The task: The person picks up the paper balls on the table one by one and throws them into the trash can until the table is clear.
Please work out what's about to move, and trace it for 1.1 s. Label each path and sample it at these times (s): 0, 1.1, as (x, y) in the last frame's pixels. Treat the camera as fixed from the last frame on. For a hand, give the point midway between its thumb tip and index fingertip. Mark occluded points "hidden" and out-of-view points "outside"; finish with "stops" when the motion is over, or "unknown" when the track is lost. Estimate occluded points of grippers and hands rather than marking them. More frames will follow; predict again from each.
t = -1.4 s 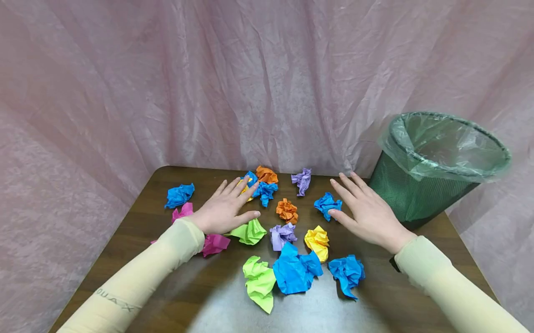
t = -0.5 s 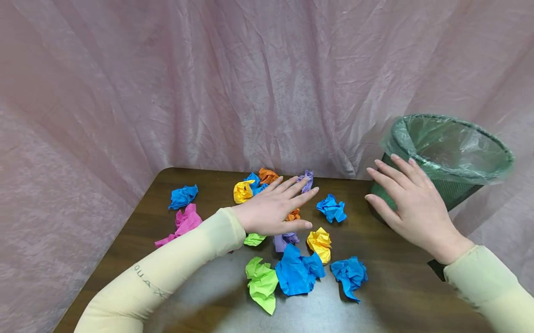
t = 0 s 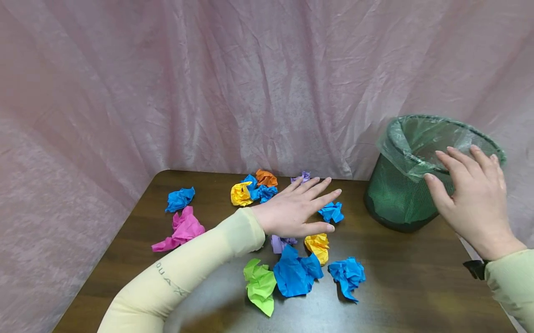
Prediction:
left hand: (334, 208) (343, 183)
right hand: (430, 164) (442, 176)

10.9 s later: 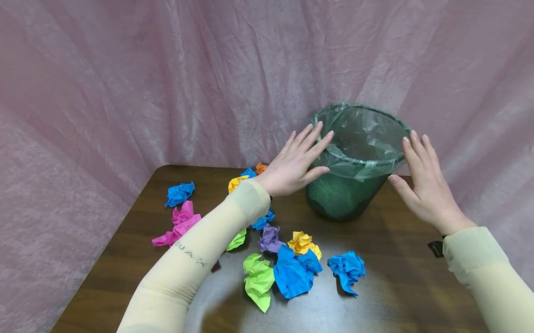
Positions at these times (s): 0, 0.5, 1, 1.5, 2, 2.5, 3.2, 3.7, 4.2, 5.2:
crumpled blue paper ball: (347, 270) (347, 270) (347, 270) (347, 270) (347, 270) (347, 270) (339, 272) (337, 274) (338, 275) (342, 256)
left hand: (327, 151) (299, 167) (283, 203) (298, 243) (305, 278) (305, 285) unknown
right hand: (393, 158) (404, 179) (390, 218) (356, 249) (339, 268) (332, 274) (331, 282) (334, 286) (335, 285) (342, 268)

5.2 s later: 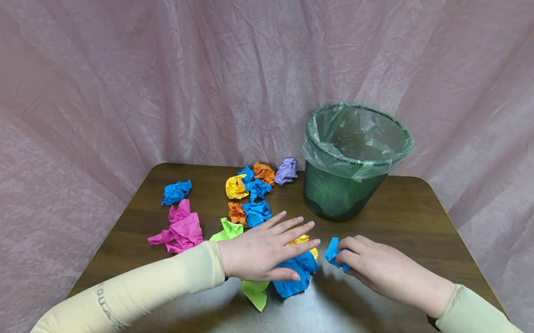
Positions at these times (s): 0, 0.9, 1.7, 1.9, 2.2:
crumpled blue paper ball: (339, 255) (363, 211) (402, 133) (392, 125) (373, 123)
left hand: (305, 259) (306, 225) (311, 211) (315, 198) unknown
right hand: (339, 268) (360, 226) (391, 147) (381, 137) (365, 133)

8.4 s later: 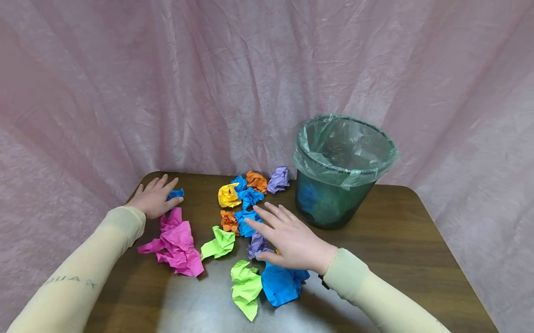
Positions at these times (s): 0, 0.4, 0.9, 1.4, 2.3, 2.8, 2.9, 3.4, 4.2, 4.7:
crumpled blue paper ball: (174, 195) (174, 195) (177, 197) (178, 200) (177, 203) (173, 203) (171, 202) (191, 192) (251, 185) (285, 181)
left hand: (180, 189) (177, 190) (176, 198) (178, 202) (177, 201) (172, 204) (171, 202) (194, 191) (254, 184) (285, 180)
right hand: (249, 238) (239, 245) (238, 246) (235, 248) unknown

